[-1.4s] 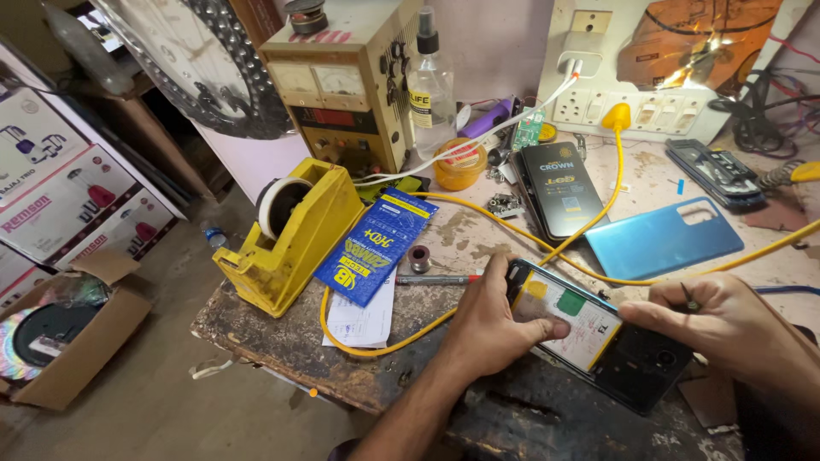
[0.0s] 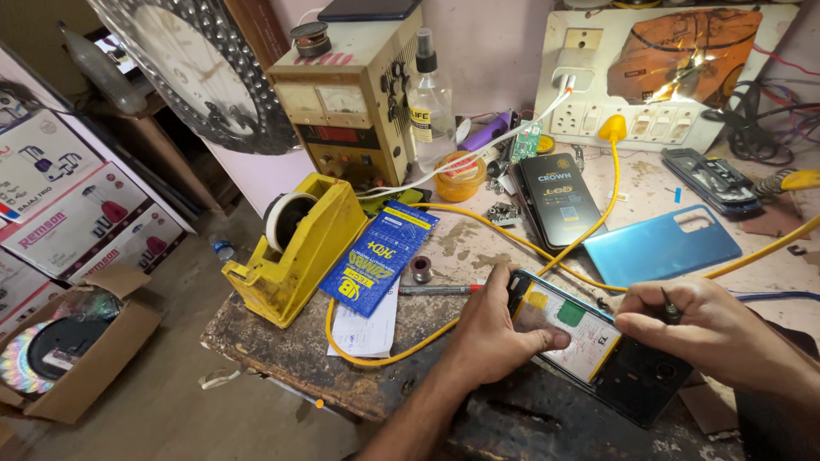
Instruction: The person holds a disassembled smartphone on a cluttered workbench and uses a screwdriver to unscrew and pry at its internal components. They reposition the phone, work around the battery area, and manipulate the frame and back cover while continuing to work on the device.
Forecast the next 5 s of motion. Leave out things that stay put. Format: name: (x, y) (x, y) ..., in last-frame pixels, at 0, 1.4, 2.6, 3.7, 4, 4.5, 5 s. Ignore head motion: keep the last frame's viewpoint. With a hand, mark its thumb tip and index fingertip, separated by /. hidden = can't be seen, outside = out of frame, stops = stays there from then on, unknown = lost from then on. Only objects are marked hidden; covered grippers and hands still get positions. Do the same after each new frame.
small precision screwdriver: (670, 309) (641, 299) (647, 290) (640, 281) (623, 279) (628, 276) (599, 266)
right hand: (622, 327)/(636, 335) (598, 299)/(606, 331) (601, 296)/(601, 314) (591, 313)/(578, 306) (569, 299)/(596, 311) (596, 306)/(577, 302) (546, 286)/(590, 303)

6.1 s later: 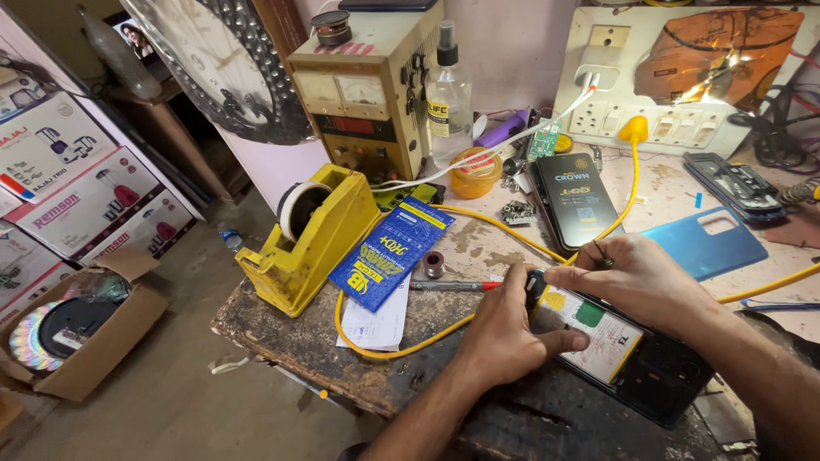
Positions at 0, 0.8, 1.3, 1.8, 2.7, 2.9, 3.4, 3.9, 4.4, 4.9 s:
small precision screwdriver: (607, 261) (588, 253) (601, 257) (584, 254) (580, 255) (579, 255) (580, 256) (581, 255) (578, 254) (568, 262)
left hand: (586, 346)/(539, 281) (579, 345)/(535, 285) (581, 346)/(536, 277) (585, 345)/(535, 270) (585, 348)/(544, 269) (586, 348)/(544, 268) (586, 348)/(530, 268) (586, 345)/(533, 274) (578, 323)/(528, 281) (580, 320)/(521, 264)
right hand: (549, 277)/(581, 297) (531, 275)/(572, 286) (560, 284)/(552, 282) (526, 270)/(580, 287) (523, 272)/(575, 289) (525, 271)/(568, 291) (528, 270)/(551, 276) (543, 258)/(552, 279) (532, 273)/(565, 286) (538, 271)/(536, 258)

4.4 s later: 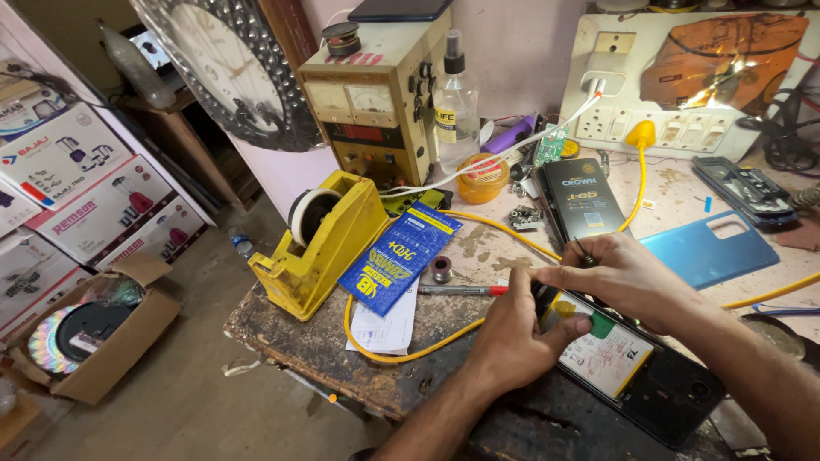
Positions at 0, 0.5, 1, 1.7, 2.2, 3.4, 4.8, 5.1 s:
black smartphone with exposed battery: (625, 359) (626, 366) (618, 364) (616, 362) (613, 365) (613, 370) (606, 377) (604, 377)
small precision screwdriver: (587, 259) (577, 267) hidden hidden hidden hidden hidden (571, 274)
left hand: (587, 328)/(536, 286) (589, 325)/(529, 269) (588, 322)/(540, 270) (579, 308)/(547, 277) (557, 286)/(549, 280) (530, 286)/(530, 278) (513, 267)/(514, 274) (512, 268)/(516, 278)
right hand: (541, 278)/(574, 291) (546, 276)/(544, 263) (548, 285)/(544, 270) (551, 268)/(544, 274) (544, 271)/(547, 274) (548, 263)/(554, 270) (540, 279)/(542, 271) (532, 300)/(533, 278)

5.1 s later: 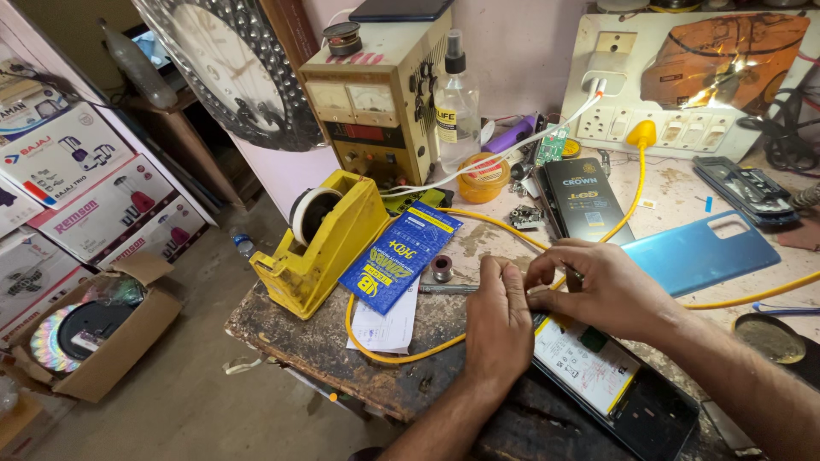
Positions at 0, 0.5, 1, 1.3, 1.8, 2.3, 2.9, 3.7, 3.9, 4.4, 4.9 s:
small precision screwdriver: (571, 274) (568, 277) (564, 280) (567, 280) (609, 239) (601, 260) (613, 252) stops
left hand: (513, 267)/(516, 277) (512, 264)/(515, 276) (513, 265)/(516, 278) (508, 262)/(510, 274) (501, 263)/(515, 276) (539, 291)/(514, 269) (534, 300)/(519, 271) (548, 301)/(521, 272) (548, 300)/(521, 271) (546, 300)/(522, 272) (530, 302)/(518, 270)
right hand: (533, 299)/(533, 277) (535, 297)/(530, 285) (534, 288)/(535, 273) (530, 294)/(542, 295) (565, 250)/(566, 251) (558, 277)/(560, 273) (571, 281)/(583, 269) (573, 269)/(577, 258) (571, 270)/(580, 266) (570, 271)/(578, 264) (571, 280)/(571, 267)

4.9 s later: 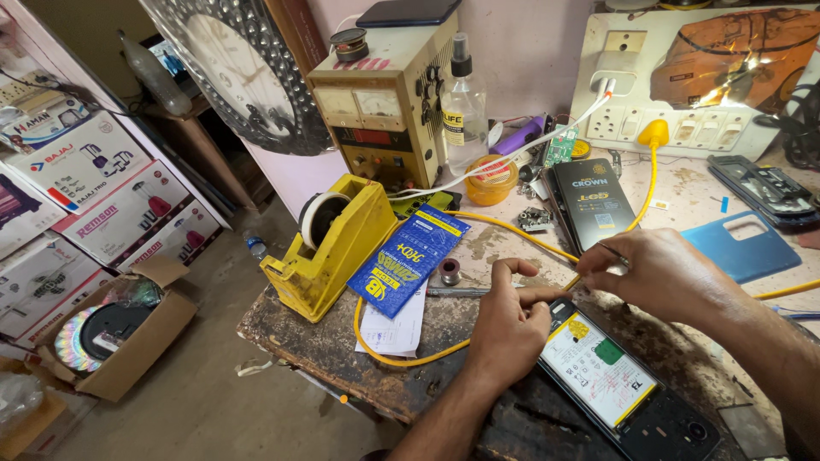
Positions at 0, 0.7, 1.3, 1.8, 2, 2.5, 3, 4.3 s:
black smartphone with exposed battery: (619, 380) (617, 371) (661, 351) (667, 360) stops
small precision screwdriver: (623, 259) (648, 282) (673, 306) hidden hidden hidden hidden hidden
left hand: (541, 304)/(528, 273) (542, 293)/(519, 263) (564, 288)/(570, 290) (573, 310)/(578, 294) (570, 314)/(581, 294) (579, 309)/(582, 297) (570, 316)/(582, 295) (577, 317)/(587, 292)
right hand: (583, 283)/(582, 269) (565, 305)/(579, 295) (611, 321)/(629, 306) (614, 330)/(627, 303) (619, 332)/(630, 301) (620, 340)/(627, 306) (623, 331)/(638, 301) (622, 330)/(637, 300)

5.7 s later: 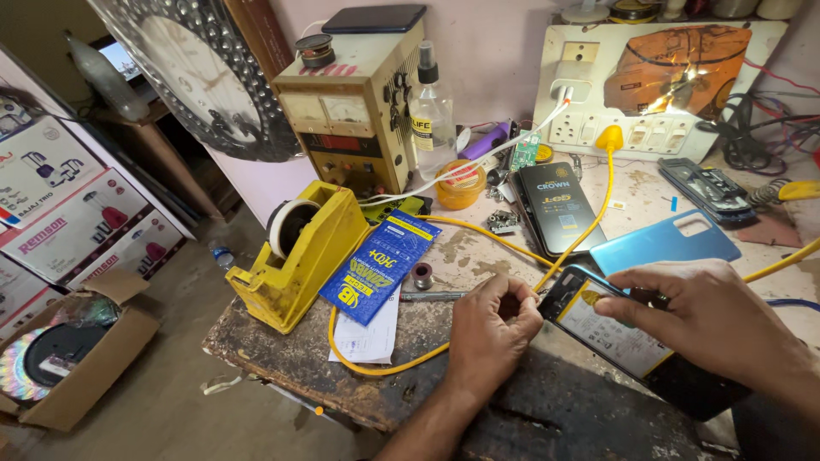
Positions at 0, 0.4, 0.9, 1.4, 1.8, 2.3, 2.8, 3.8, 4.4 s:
small precision screwdriver: (653, 298) (662, 283) (659, 282) (666, 280) (663, 287) (658, 296) (648, 306) (664, 283) (658, 299)
left hand: (528, 303)/(525, 304) (508, 283)/(511, 285) (481, 271)/(481, 275) (514, 275)/(524, 267) (539, 292)/(548, 295) (532, 296)/(534, 278) (537, 297)/(528, 281) (508, 275)/(507, 276) (539, 288)/(542, 285)
right hand: (600, 309)/(616, 291) (610, 287)/(619, 279) (611, 288)/(622, 285) (612, 282)/(616, 285) (594, 296)/(618, 290) (598, 296)/(619, 290) (589, 309)/(609, 293) (601, 284)/(606, 291) (587, 299)/(606, 300)

